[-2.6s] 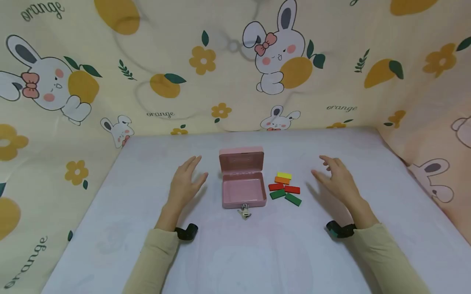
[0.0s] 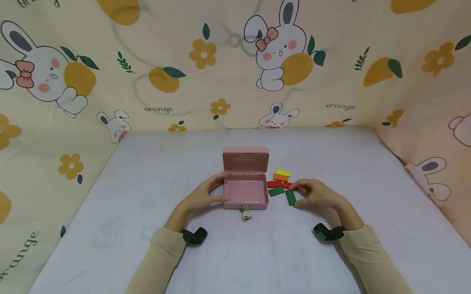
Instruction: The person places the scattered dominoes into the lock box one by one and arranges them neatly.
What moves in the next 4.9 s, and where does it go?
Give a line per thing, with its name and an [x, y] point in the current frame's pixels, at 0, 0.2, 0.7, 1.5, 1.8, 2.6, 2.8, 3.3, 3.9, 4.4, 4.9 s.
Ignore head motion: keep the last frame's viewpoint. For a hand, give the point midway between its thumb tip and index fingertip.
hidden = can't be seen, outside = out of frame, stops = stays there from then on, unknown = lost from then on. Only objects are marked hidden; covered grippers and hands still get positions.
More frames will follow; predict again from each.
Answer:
green domino: [291, 198] [289, 196] [286, 189] [276, 184] [272, 184] [261, 183] [258, 184] [251, 187] [241, 188] [235, 189] [230, 190]
right hand: [299, 198] [297, 196] [293, 190] [284, 186] [280, 185] [269, 184] [266, 185] [258, 188] [248, 190] [241, 189] [238, 191]

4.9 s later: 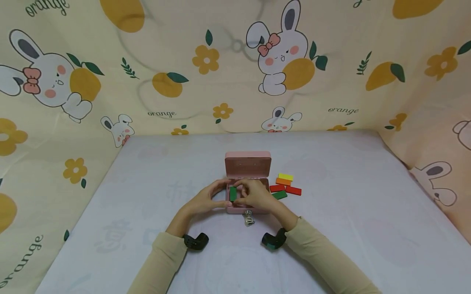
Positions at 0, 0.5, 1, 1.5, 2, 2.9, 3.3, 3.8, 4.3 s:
right hand: [240, 195] [238, 195] [238, 196] [238, 196] [238, 195] [250, 195] [258, 192] [270, 187] [280, 184]

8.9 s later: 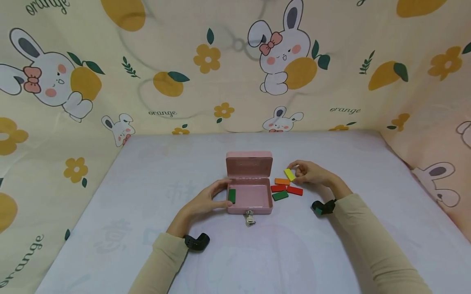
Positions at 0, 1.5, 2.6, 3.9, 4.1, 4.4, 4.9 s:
yellow domino: [289, 174] [287, 174] [281, 175] [254, 189] [250, 190] [246, 191] [244, 189]
right hand: [296, 175] [295, 175] [288, 177] [263, 190] [259, 192] [255, 193] [251, 191]

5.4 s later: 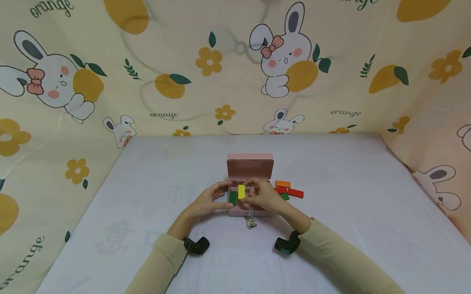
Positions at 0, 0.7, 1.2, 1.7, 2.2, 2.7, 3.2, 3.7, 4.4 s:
right hand: [249, 194] [247, 197] [246, 198] [246, 198] [245, 199] [245, 198] [245, 197] [252, 197] [265, 197]

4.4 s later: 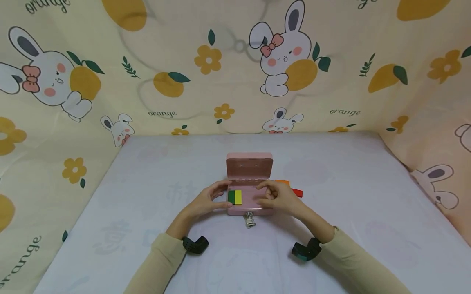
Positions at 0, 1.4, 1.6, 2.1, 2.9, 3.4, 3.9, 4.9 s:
right hand: [264, 197] [295, 196] [297, 196] [303, 195] [302, 194] [302, 194] stops

